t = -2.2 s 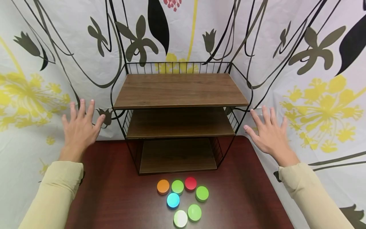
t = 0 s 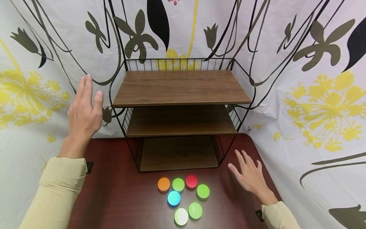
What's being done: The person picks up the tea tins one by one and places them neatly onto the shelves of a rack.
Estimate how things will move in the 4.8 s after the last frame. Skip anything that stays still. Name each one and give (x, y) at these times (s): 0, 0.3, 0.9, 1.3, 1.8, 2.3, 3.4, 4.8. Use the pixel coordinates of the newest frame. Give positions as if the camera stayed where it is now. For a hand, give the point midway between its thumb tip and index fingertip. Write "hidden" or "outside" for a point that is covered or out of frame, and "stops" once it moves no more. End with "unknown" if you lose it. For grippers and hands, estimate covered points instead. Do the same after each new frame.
left hand: (98, 82) (99, 80) (113, 82) (121, 87) (126, 91) stops
right hand: (236, 158) (233, 162) (223, 172) (217, 177) (211, 186) (205, 191) stops

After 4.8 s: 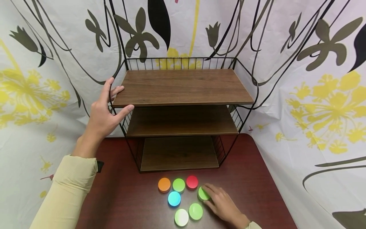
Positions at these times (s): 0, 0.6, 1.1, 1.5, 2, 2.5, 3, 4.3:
green round tea tin: (204, 193) (205, 189) (206, 184) (207, 182) (209, 176) (214, 165) (214, 160) (220, 145)
right hand: (206, 194) (207, 189) (207, 186) (208, 183) (211, 178) (216, 166) (217, 161) (222, 146)

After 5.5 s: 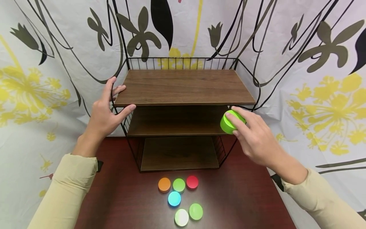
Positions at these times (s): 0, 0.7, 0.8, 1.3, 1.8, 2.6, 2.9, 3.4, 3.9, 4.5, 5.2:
green round tea tin: (232, 122) (236, 105) (236, 103) (237, 96) (241, 93) (245, 92) stops
right hand: (234, 122) (238, 104) (238, 102) (238, 94) (243, 90) (247, 88) (248, 88) (247, 88) (245, 89) (245, 91) (250, 93)

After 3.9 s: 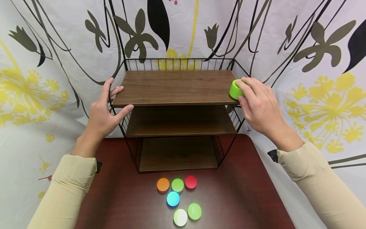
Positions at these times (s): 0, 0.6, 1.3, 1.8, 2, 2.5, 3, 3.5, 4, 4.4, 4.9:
right hand: (241, 89) (241, 90) (245, 92) (241, 117) (236, 126) (225, 144) (212, 163) (200, 183) (195, 195) (191, 205) (191, 220)

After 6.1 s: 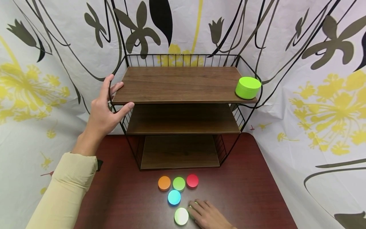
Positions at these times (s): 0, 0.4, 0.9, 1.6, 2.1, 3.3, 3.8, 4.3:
green round tea tin: (195, 211) (195, 211) (194, 211) (197, 200) (200, 187) (206, 156) (209, 143) (213, 124)
right hand: (191, 221) (192, 218) (191, 217) (195, 201) (201, 187) (206, 157) (208, 142) (213, 124)

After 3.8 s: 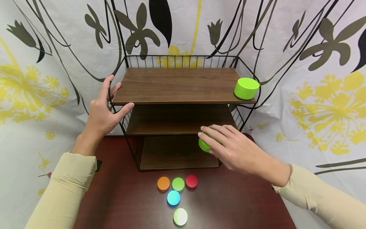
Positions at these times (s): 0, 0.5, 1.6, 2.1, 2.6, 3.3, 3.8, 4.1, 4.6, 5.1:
green round tea tin: (208, 142) (212, 123) (221, 101) (223, 94) (223, 90) (225, 89) stops
right hand: (207, 142) (212, 123) (221, 99) (222, 90) (222, 86) (224, 86) (224, 86) (225, 85) (232, 85) (227, 106)

